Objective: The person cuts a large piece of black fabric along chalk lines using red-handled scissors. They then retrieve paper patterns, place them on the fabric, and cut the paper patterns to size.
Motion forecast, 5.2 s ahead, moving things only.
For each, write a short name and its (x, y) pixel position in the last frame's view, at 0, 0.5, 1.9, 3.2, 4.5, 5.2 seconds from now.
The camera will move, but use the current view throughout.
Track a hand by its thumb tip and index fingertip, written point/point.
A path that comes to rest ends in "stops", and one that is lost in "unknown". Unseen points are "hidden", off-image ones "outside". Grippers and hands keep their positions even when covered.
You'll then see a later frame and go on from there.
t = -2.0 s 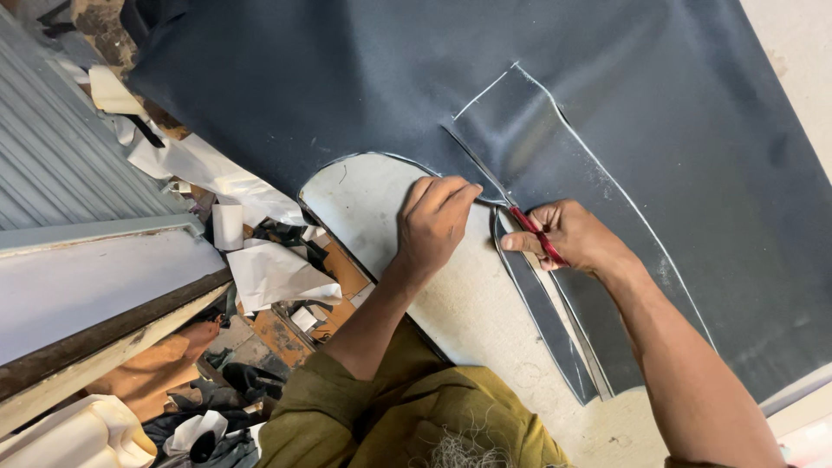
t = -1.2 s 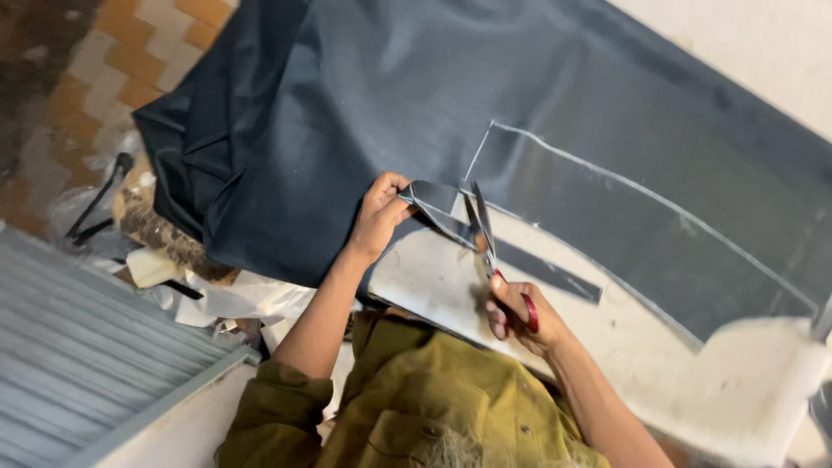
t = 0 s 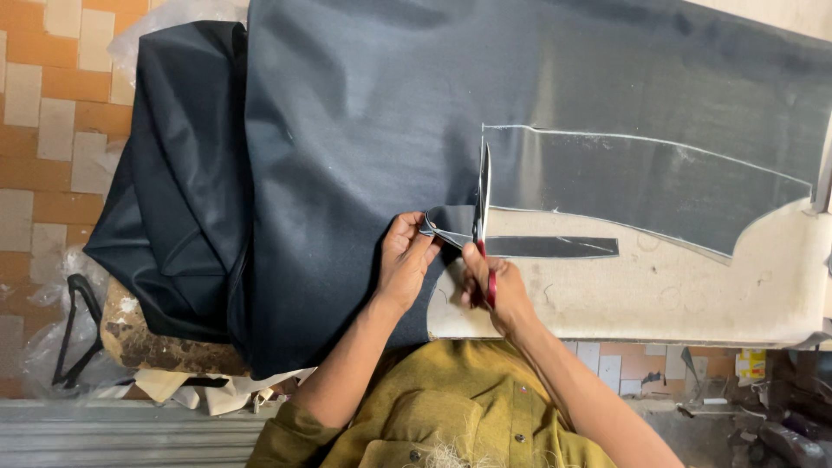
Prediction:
red-handled scissors: (481, 237) (480, 224) (784, 258) stops
large black fabric sheet: (397, 114) (399, 112) (449, 62) stops
curved black fabric panel: (630, 182) (630, 182) (687, 195) (681, 219) outside outside
left hand: (431, 226)/(433, 219) (430, 226)/(431, 219) (525, 179)/(504, 136) (451, 184)/(440, 160) (820, 225)/(782, 190) outside
right hand: (469, 249)/(472, 280) (468, 232)/(470, 264) (726, 235)/(759, 246) (767, 210)/(776, 201) (762, 219)/(766, 211) outside

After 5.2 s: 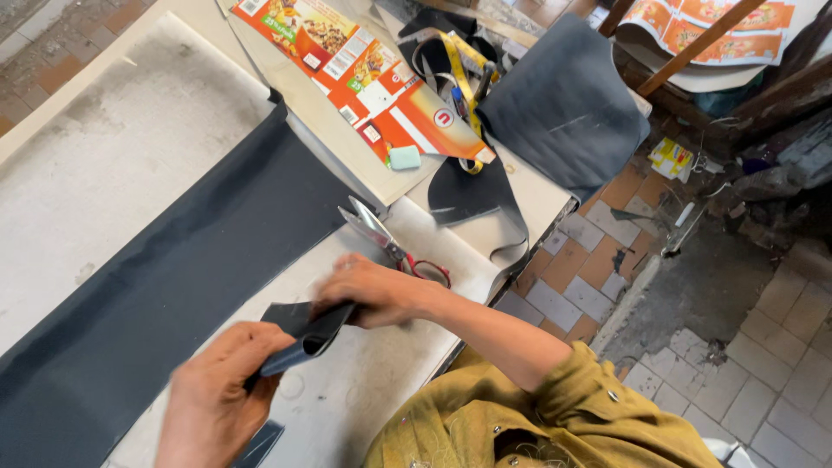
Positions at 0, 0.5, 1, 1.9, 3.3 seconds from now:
red-handled scissors: (397, 251) (397, 251) (397, 251) (441, 221) (151, 437)
large black fabric sheet: (117, 331) (117, 331) (117, 331) outside outside
curved black fabric panel: (306, 331) (610, 56) (568, 105) (473, 214) (473, 214)
left hand: (276, 358)/(278, 335) (348, 315)/(343, 305) outside outside outside
right hand: (341, 324)/(304, 303) (640, 76)/(657, 70) unknown

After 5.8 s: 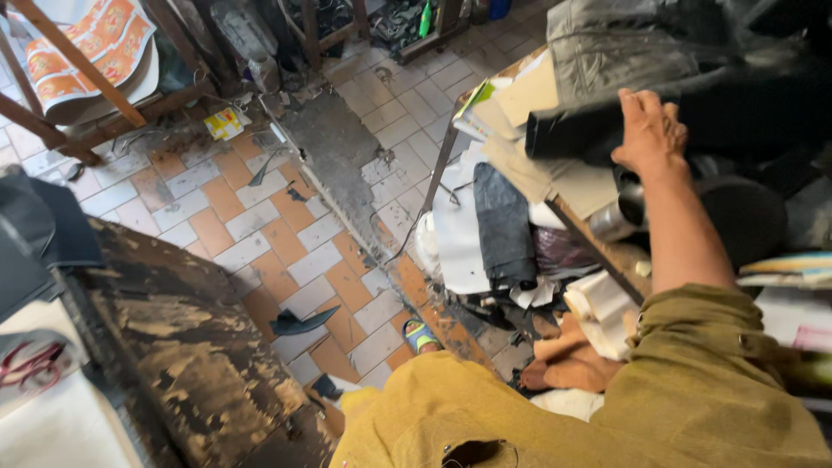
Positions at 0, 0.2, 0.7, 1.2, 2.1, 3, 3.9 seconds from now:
black leather jacket: (689, 85) (675, 83) (678, 85) (693, 69) stops
steel cup: (618, 217) (618, 217) (618, 217) (618, 217) (606, 228) (688, 304) (699, 302)
stack of paper patterns: (533, 137) (533, 137) (533, 137) (533, 137) (530, 138) (518, 138) (517, 124)
large bodice paper pattern: (582, 189) (582, 189) (582, 189) (582, 189) (582, 189) (565, 194) (575, 175)
right hand: (610, 159)/(616, 100) (623, 174)/(622, 92) (716, 98)/(710, 81) (754, 95)/(743, 89) (581, 260)/(599, 216) (653, 313)/(722, 284) (463, 234)/(468, 154)

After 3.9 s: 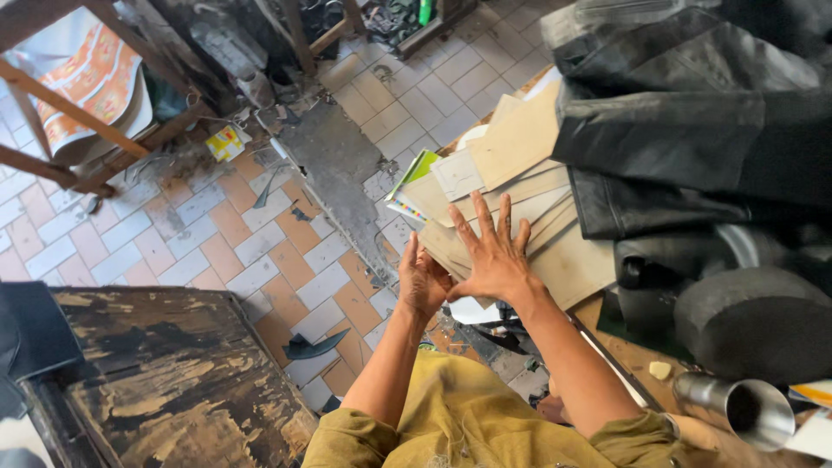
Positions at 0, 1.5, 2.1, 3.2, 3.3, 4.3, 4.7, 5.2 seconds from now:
stack of paper patterns: (494, 202) (445, 240) (437, 250) (391, 245) (373, 253) (156, 198) (107, 114) (148, 112)
large bodice paper pattern: (569, 260) (519, 289) (507, 304) (456, 339) (437, 345) (174, 92) outside outside
left hand: (413, 234)/(447, 226) (383, 280)/(376, 259) (361, 292)/(354, 271) (316, 358)/(300, 334) (315, 360)/(299, 338) (178, 279)/(145, 283) (138, 156)/(112, 164) (212, 140)/(213, 145)
right hand: (452, 296)/(453, 206) (519, 303)/(509, 286) (562, 299)/(522, 276) (455, 242)/(407, 245) (431, 244)/(384, 251) (231, 103)/(189, 127) outside/(134, 5) (163, 14)/(161, 11)

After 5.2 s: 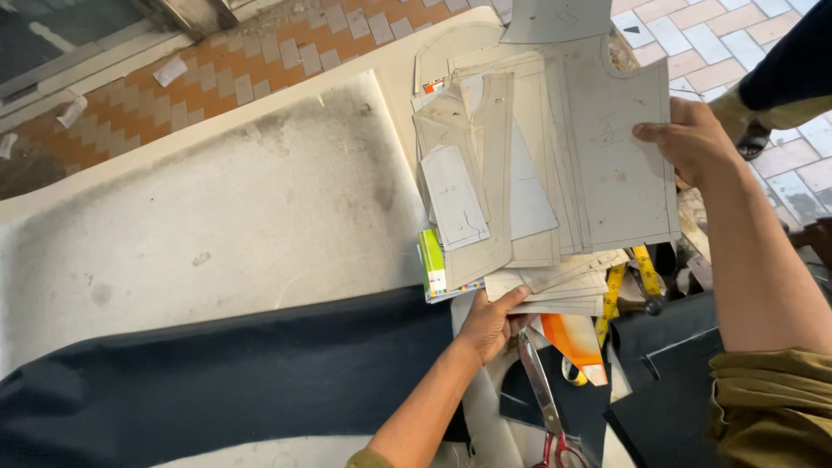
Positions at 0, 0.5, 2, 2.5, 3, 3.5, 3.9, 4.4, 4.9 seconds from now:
stack of paper patterns: (507, 182) (504, 211) stops
large bodice paper pattern: (614, 143) (725, 80) (340, 373) (341, 372) (339, 376) (338, 373) (324, 379) (333, 376) (328, 372)
left hand: (521, 291)/(519, 280) (480, 339)/(492, 338) outside/(260, 458) outside/(258, 463) outside/(251, 461) outside outside outside outside
right hand: (634, 128)/(636, 114) outside (559, 366)/(572, 354) (519, 384)/(535, 364) (526, 390)/(537, 367) (528, 383)/(539, 365) (543, 372)/(551, 354) (523, 383)/(535, 358) (534, 389)/(546, 369)

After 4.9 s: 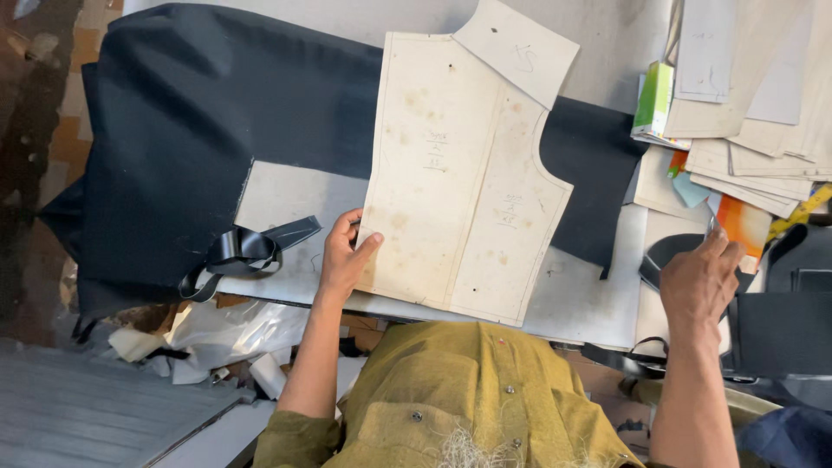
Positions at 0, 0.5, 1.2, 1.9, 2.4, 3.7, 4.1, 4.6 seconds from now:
large bodice paper pattern: (462, 169) (386, 180) (397, 202) (393, 193) stops
small pointed metal tool: (714, 224) (640, 214) (519, 149) (512, 142) (516, 146) (510, 240) (507, 235) (526, 205)
left hand: (380, 237)/(368, 213) (281, 186)/(289, 150) (490, 181)/(499, 158) (500, 188)/(500, 162) (499, 187)/(500, 162) (488, 220)/(500, 203) (491, 237)/(498, 208) (491, 233)/(499, 206)
right hand: (692, 249)/(715, 236) (642, 217)/(624, 230) (520, 155)/(520, 173) (510, 143)/(518, 167) (514, 144)/(517, 168) (506, 244)/(514, 249) (501, 237)/(514, 254) (521, 207)/(523, 229)

